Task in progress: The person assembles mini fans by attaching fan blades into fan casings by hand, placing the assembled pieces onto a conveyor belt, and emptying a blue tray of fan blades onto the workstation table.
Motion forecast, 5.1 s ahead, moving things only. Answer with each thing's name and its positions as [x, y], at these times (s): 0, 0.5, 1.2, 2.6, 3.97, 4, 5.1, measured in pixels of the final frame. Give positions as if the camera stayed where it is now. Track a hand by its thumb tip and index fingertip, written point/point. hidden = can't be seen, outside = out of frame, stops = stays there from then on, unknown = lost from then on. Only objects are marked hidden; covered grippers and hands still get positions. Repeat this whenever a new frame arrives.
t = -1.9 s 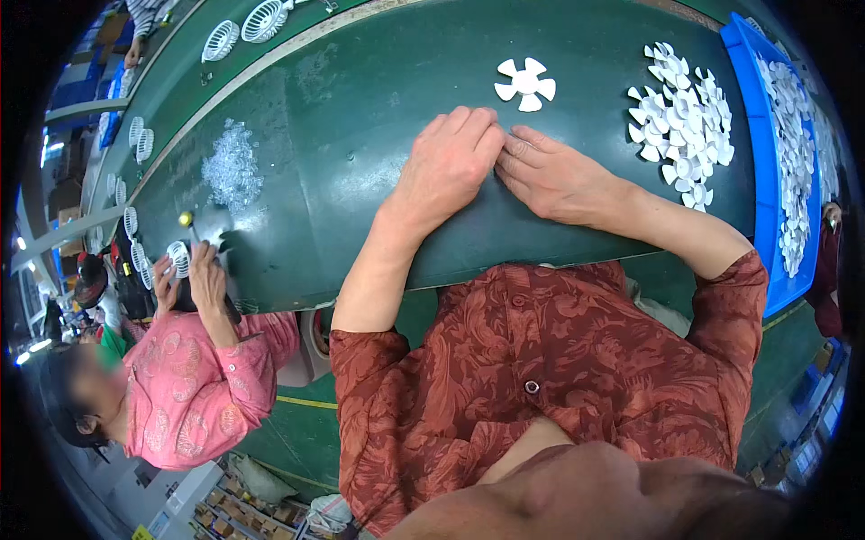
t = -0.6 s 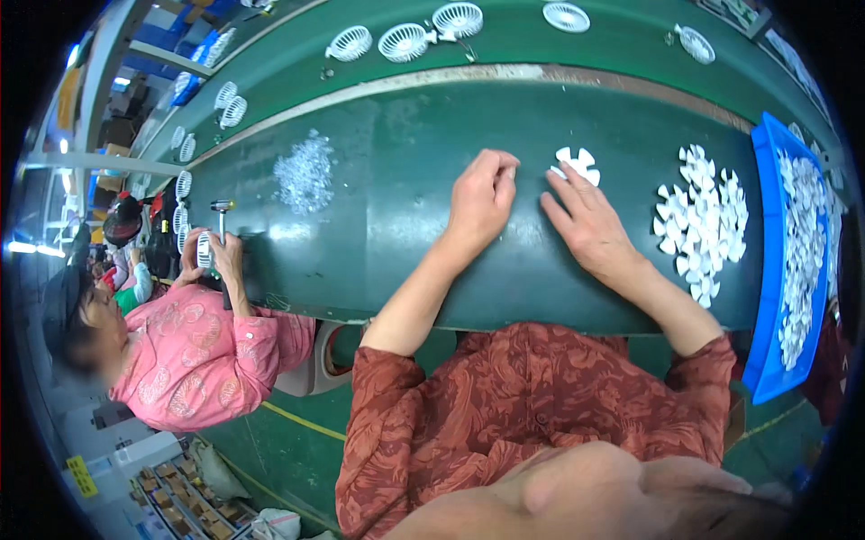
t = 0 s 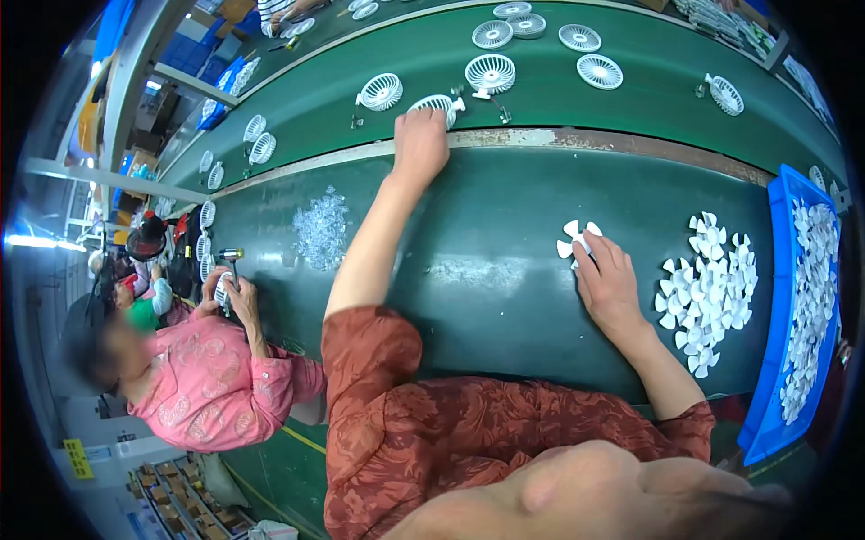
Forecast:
white fan casing: [432, 112] [416, 191] stops
white fan casing: [489, 73] [489, 73] [498, 212] [549, 291] [753, 179] stops
white fan casing: [381, 92] [381, 92] [381, 92] [381, 92] [506, 74] [503, 74] [519, 267]
white fan blade: [580, 243] [576, 243] [574, 256] [550, 285] [753, 179] stops
white fan blade: hidden hidden hidden hidden [601, 263] [599, 263] [555, 349]
white fan blade: hidden hidden hidden hidden [596, 216] [594, 219] [607, 249]
left hand: [437, 130]/[440, 126] [483, 78]/[468, 69] [480, 193]/[493, 198] [537, 262]/[530, 240] [516, 115]/[510, 97] [513, 105]/[509, 90] [510, 227]/[502, 222]
right hand: [585, 271]/[580, 245] [581, 278]/[579, 249] [580, 268]/[581, 240] [552, 275]/[570, 260] [606, 243]/[598, 222] [602, 246]/[591, 224] [582, 326]/[579, 313]

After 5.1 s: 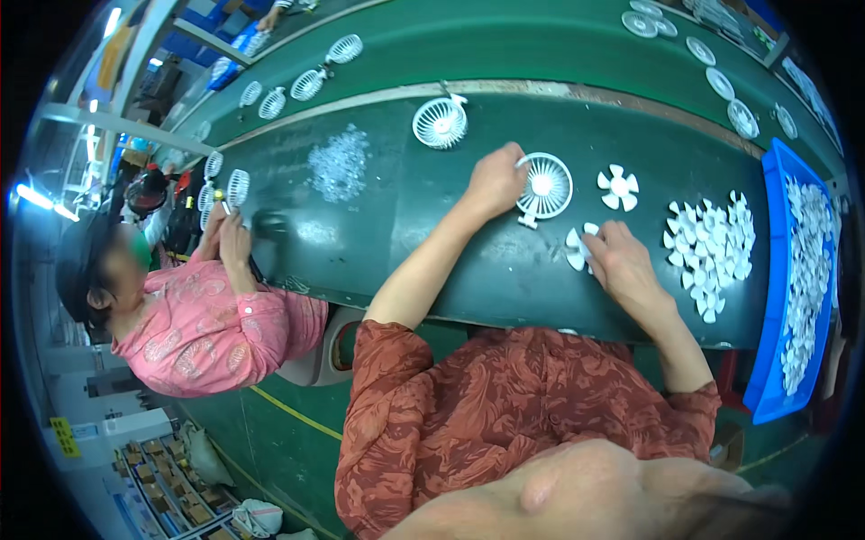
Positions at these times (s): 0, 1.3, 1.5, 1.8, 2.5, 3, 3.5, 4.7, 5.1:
white fan casing: [439, 121] [439, 121] [439, 121] [439, 121] [517, 181] [543, 172] [558, 181] [616, 50] [616, 50]
white fan casing: [542, 185] [567, 209] [566, 213] [607, 94] [665, 78] stops
white fan blade: [585, 247] [568, 208] [566, 212] [607, 92] [665, 78] stops
white fan blade: [618, 186] [618, 186] [618, 186] [618, 186] [617, 193] [542, 177] [555, 180] [616, 50] [616, 50]
left hand: [526, 165]/[517, 162] [563, 197]/[559, 186] [566, 204]/[562, 193] [471, 136]/[454, 115] [498, 161]/[494, 160] [523, 155]/[535, 165] [553, 180]/[547, 167] [584, 223]/[592, 211] [648, 270]/[666, 248]
right hand: [596, 259]/[594, 245] [573, 213]/[585, 189] [570, 217]/[588, 200] [624, 108]/[631, 102] [617, 203]/[624, 186] [559, 201]/[564, 183] [572, 189]/[576, 160] [730, 235]/[743, 231] [703, 202]/[713, 186]

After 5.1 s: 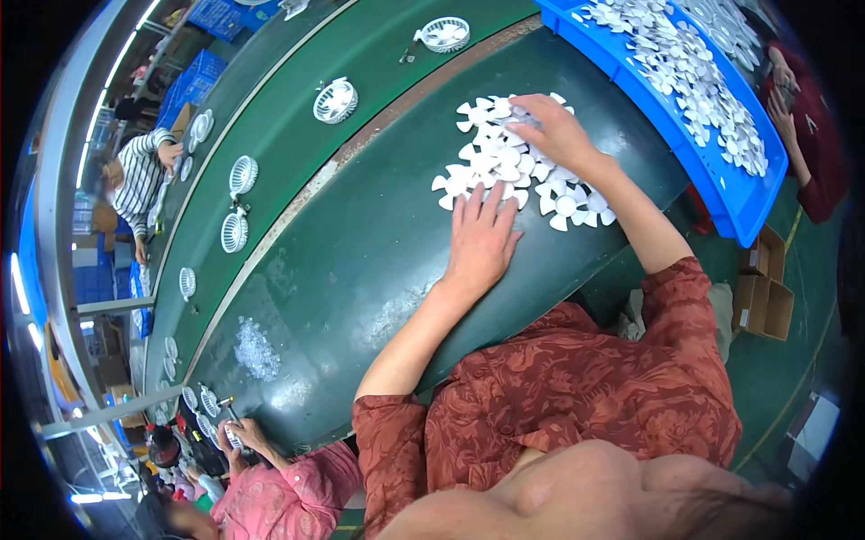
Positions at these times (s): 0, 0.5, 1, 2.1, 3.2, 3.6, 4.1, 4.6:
white fan casing: [234, 231] [234, 231] [251, 203] [290, 310] [278, 321] stops
white fan casing: [243, 175] [243, 175] [261, 154] [318, 264] [304, 325] [304, 325] [304, 325] [338, 279]
white fan blade: hidden hidden [475, 117] [406, 223] [396, 209] [224, 332] hidden hidden
left hand: [515, 235]/[513, 204] [289, 227]/[268, 219] [259, 178]/[259, 179] [312, 246]/[307, 236] [357, 256]/[348, 239] [227, 322]/[214, 309] [91, 254]/[71, 255] [340, 257]/[331, 250]
right hand: [515, 127]/[513, 102] [497, 126]/[484, 101] [489, 124]/[471, 109] [437, 221]/[417, 210] [411, 217]/[395, 198] [409, 251]/[389, 237] [444, 260]/[430, 249] [436, 261]/[414, 250]

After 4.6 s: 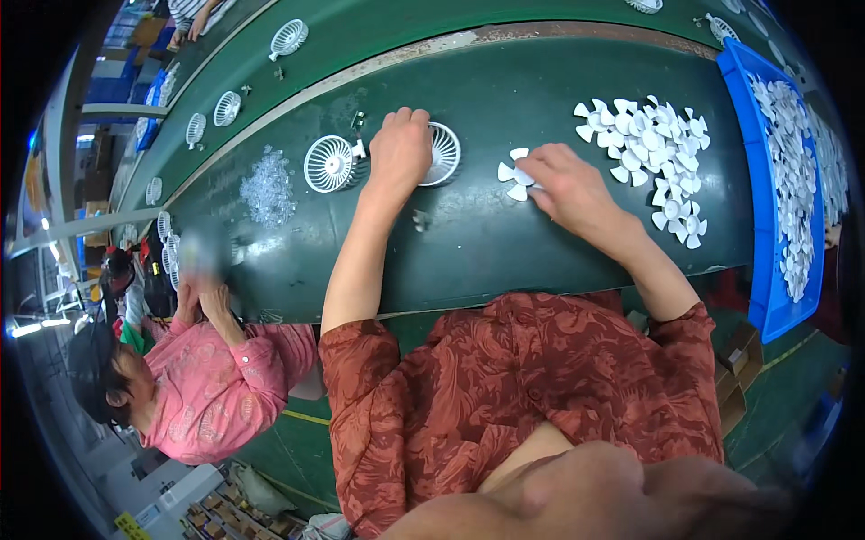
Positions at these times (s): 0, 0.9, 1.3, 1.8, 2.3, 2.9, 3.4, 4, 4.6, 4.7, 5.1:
white fan casing: [432, 153] [466, 160] [471, 161] [504, 105] [695, 20] stops
white fan casing: [288, 36] [288, 36] [288, 36] [288, 36] [288, 36] outside [427, 70] [471, 148] [466, 151] [466, 153] [478, 162]
white fan blade: [520, 174] [449, 176] [454, 164] [505, 106] outside stops
white fan blade: hidden hidden hidden hidden [626, 122] [518, 183] [524, 179] [529, 188] [557, 183] [556, 184] [537, 226]
left hand: [431, 132]/[423, 120] [442, 142]/[471, 145] [469, 161]/[463, 145] [447, 151]/[441, 132] [479, 172]/[477, 162] [378, 19]/[368, 7] [468, 90]/[459, 83] [445, 122]/[436, 121] [443, 127]/[465, 132] [445, 127]/[467, 133] [457, 134]/[480, 138]
right hand: [540, 191]/[528, 168] [490, 187]/[483, 163] [497, 169]/[489, 134] [525, 112]/[532, 100] [630, 133]/[625, 99] [544, 193]/[535, 176] [548, 186]/[543, 172] [538, 195]/[528, 171] [575, 190]/[568, 173] [576, 193]/[568, 174] [555, 227]/[550, 198]

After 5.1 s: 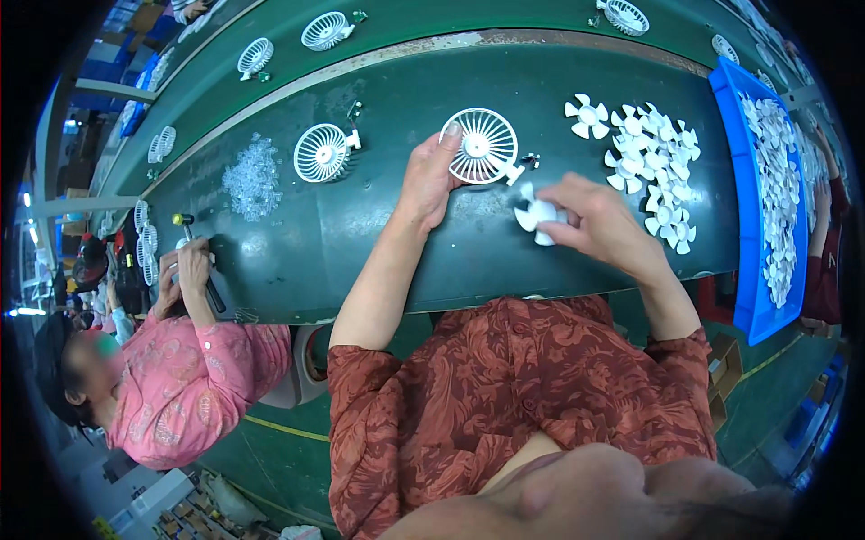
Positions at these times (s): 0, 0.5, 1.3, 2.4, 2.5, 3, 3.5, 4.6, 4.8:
white fan casing: [480, 146] [488, 151] [500, 147] [508, 146] [524, 66] [646, 26] stops
white fan casing: [326, 31] [326, 31] [326, 31] [326, 31] [326, 31] [326, 31] outside [472, 142] [496, 131]
white fan casing: [254, 55] [254, 55] [254, 55] [254, 55] [254, 55] [323, 16] [406, 2] [406, 95] [405, 97]
white fan blade: [539, 213] [495, 135] [501, 143] [514, 141] [525, 66] [691, 34] stops
white fan blade: [587, 116] [587, 116] [587, 116] [587, 116] [587, 116] [569, 132] [550, 151] [542, 166] [541, 172]
left hand: [455, 124]/[476, 133] [481, 146]/[479, 137] [495, 155]/[492, 145] [486, 151]/[467, 125] [475, 144]/[451, 114] [351, 42]/[336, 27] [429, 23]/[436, 19] [453, 111]/[454, 103] [461, 110]/[450, 98]
right hand: [550, 223]/[547, 194] [499, 163]/[496, 140] [504, 172]/[505, 151] [506, 142]/[519, 125] [531, 84]/[537, 77] [545, 160]/[538, 151] [519, 191]/[506, 173] [557, 176]/[553, 157] [552, 186]/[553, 166]

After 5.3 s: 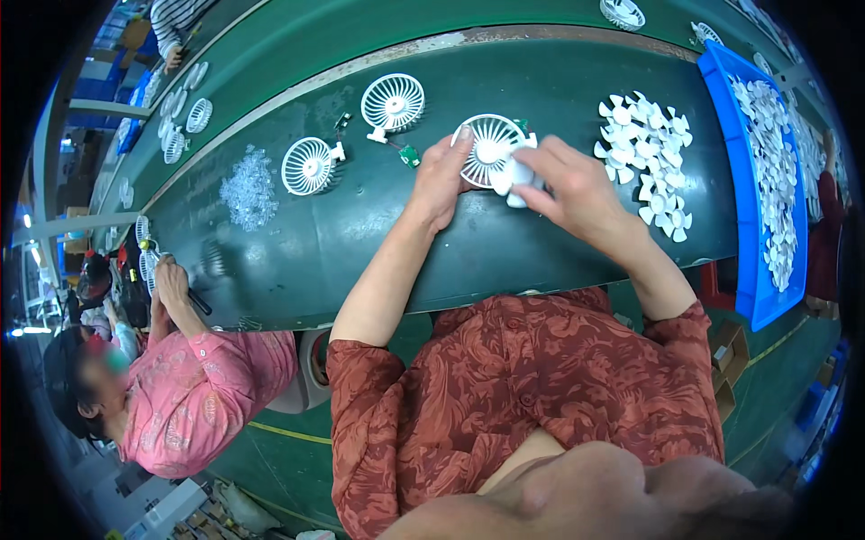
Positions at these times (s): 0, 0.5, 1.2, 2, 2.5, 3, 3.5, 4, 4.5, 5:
white fan casing: [488, 150] [491, 152] outside stops
white fan casing: [392, 103] [392, 103] [394, 106] [459, 156] [486, 141] [478, 142] [488, 146] [489, 142] [484, 138] [498, 160]
white fan blade: [515, 177] [488, 151] outside stops
white fan blade: hidden hidden [619, 115] [602, 103] [479, 142] [476, 139] [487, 143] [487, 139] [482, 137] [496, 157]
left hand: [465, 129]/[487, 136] [492, 152]/[484, 135] [441, 139]/[424, 113] [439, 134]/[441, 134] [460, 127]/[478, 132] [472, 138]/[469, 127] [487, 146]/[477, 132] [490, 142]/[480, 132] [482, 138]/[469, 125] [493, 156]/[478, 134]
right hand: [523, 198]/[521, 168] [516, 157]/[511, 113] [573, 30]/[582, 8] [605, 109]/[603, 86] [500, 155]/[477, 122] [513, 134]/[504, 95] [501, 146]/[496, 107] [500, 157]/[488, 131] [513, 137]/[502, 97] [506, 162]/[514, 146]

